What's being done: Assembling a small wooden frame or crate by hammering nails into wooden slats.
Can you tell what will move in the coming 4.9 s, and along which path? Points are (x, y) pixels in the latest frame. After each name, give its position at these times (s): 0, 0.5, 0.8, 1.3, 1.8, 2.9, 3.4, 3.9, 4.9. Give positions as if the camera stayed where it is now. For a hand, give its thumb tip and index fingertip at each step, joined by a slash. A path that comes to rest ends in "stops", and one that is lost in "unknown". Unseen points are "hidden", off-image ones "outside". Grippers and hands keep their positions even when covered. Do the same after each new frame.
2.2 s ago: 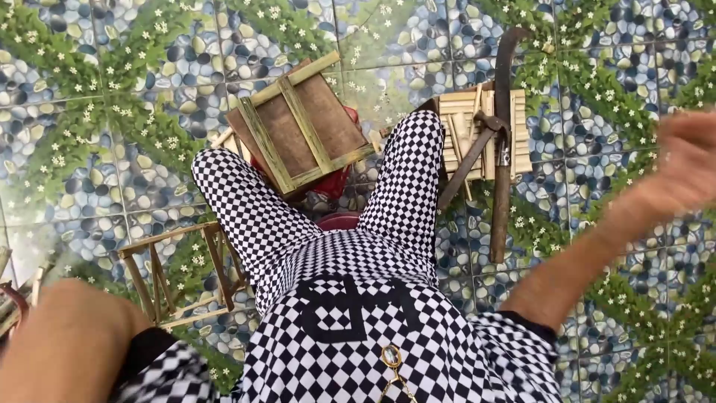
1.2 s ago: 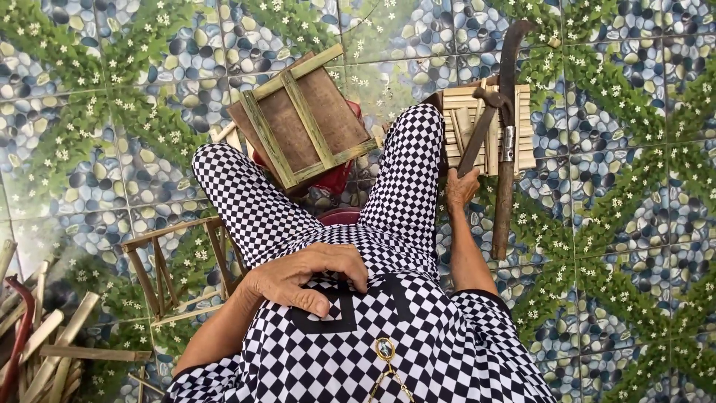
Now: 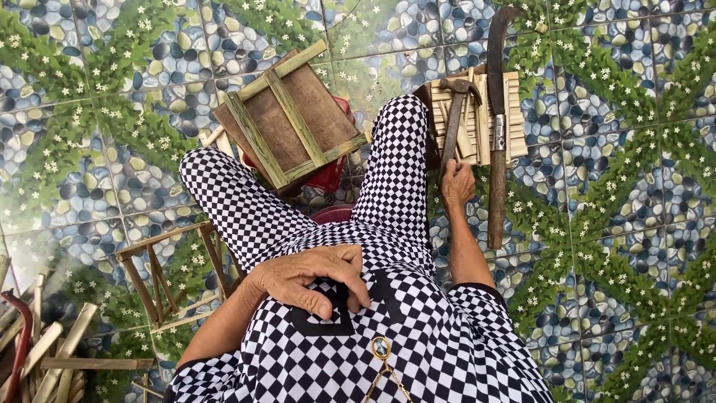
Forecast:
left hand: (335, 315)/(369, 308) (339, 314)/(363, 312) (348, 308)/(375, 306) (345, 295)/(376, 297) (348, 287)/(379, 291) (349, 286)/(380, 290) (350, 284)/(381, 288) (358, 281)/(385, 287) (343, 278)/(371, 281)
right hand: (451, 160)/(457, 167) (478, 176)/(486, 174) (434, 167)/(455, 163) (443, 159)/(456, 152) (441, 164)/(456, 161) (488, 185)/(510, 181) (483, 185)/(498, 187) (488, 185)/(503, 185) (474, 137)/(467, 134)

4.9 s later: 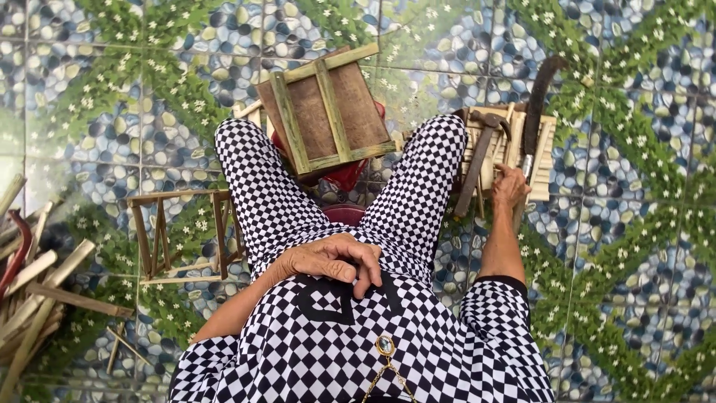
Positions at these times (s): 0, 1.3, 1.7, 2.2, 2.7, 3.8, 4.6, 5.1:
left hand: (357, 274)/(382, 284) (357, 280)/(380, 289) (359, 281)/(380, 289) (361, 279)/(384, 287) (364, 279)/(388, 286) (372, 281)/(394, 286) (358, 290)/(382, 295) (355, 292)/(378, 297)
right hand: (501, 173)/(495, 169) (494, 168)/(497, 168) (496, 166)/(497, 169) (495, 165)/(496, 168) (493, 166)/(496, 169) (493, 168)/(496, 169) (495, 134)/(495, 126) (384, 130)/(380, 129)

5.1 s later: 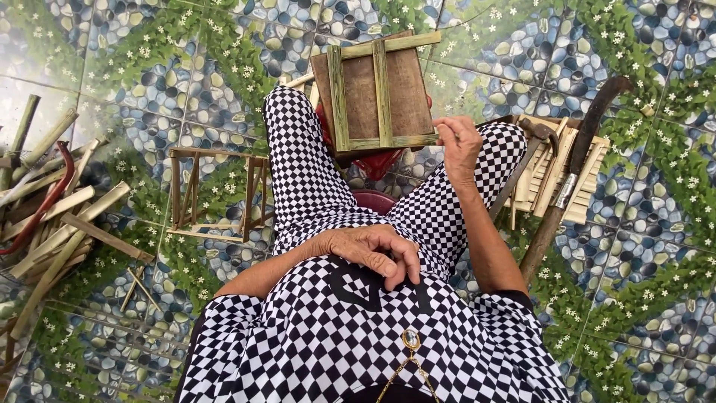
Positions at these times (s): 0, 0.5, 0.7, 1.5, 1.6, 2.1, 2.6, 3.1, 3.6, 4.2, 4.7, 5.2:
left hand: (399, 272)/(419, 283) (393, 251)/(414, 258) (388, 143)/(397, 136) (373, 69)/(374, 37) (373, 65)/(375, 40) (377, 62)/(377, 39) stops
right hand: (439, 123)/(435, 120) (410, 110)/(417, 107) (408, 84)/(412, 83) (396, 39)/(398, 38) (395, 37)/(397, 37) (393, 37)/(394, 33) (388, 39)/(390, 36) (386, 39)/(388, 37) (394, 48)/(398, 50) (400, 130)/(403, 133) (390, 141)/(393, 144) (378, 122)/(376, 98)

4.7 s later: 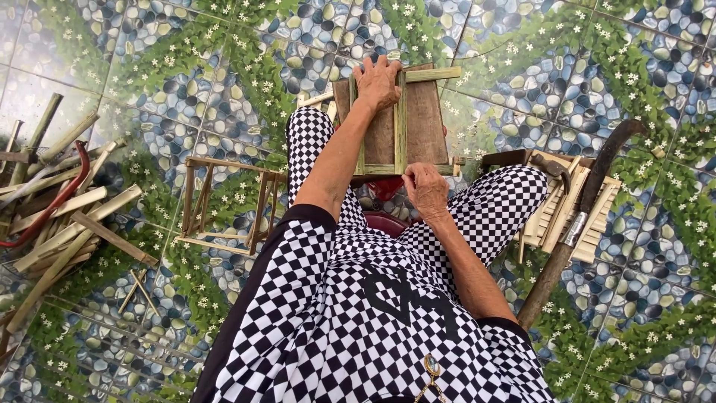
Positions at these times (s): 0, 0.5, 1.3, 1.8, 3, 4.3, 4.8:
small metal nail: hidden hidden (418, 89) (417, 99) stops
left hand: (396, 88)/(400, 70) (397, 89)/(399, 71) (413, 96)/(422, 90) (410, 102)/(422, 96) (412, 110)/(420, 104) (417, 106)/(419, 105) (415, 105)/(416, 104)
right hand: (406, 172)/(410, 176) (396, 153)/(397, 131) (397, 155)/(402, 146) (399, 147)/(400, 135) (419, 97)/(425, 102) (552, 174)/(552, 171) (528, 225)/(529, 223)

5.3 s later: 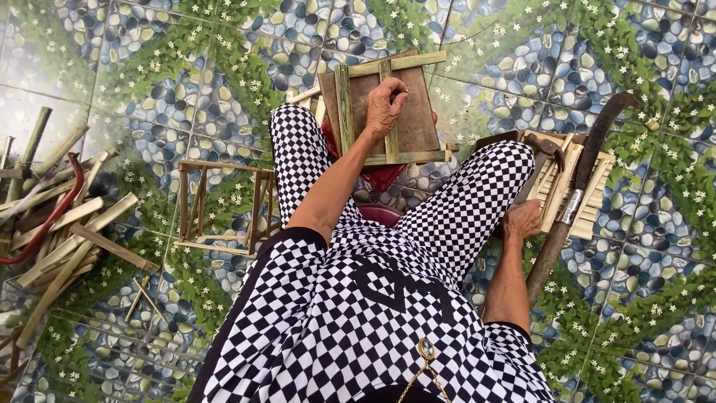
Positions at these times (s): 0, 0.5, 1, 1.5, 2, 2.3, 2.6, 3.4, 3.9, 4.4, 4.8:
claw hammer: (530, 179) (540, 179) (587, 129) (440, 145) (401, 149) (397, 145) (400, 145) (409, 145) (412, 139) (411, 132) (408, 130)
small metal nail: (405, 93) (405, 91) (405, 91) (399, 89) (399, 87) (400, 89) (401, 85) (383, 52) (388, 58) stops
left hand: (406, 91)/(406, 88) (406, 91)/(406, 88) (405, 91)/(405, 88) (401, 89)/(401, 88) (399, 89)/(399, 87) (399, 89)/(400, 87) (400, 83)/(400, 82) (377, 53)/(384, 49) (382, 59)/(391, 57) stops
right hand: (522, 205)/(528, 207) (520, 201)/(538, 207) (540, 175)/(551, 175) (439, 183)/(445, 179) (414, 183)/(418, 181) stops

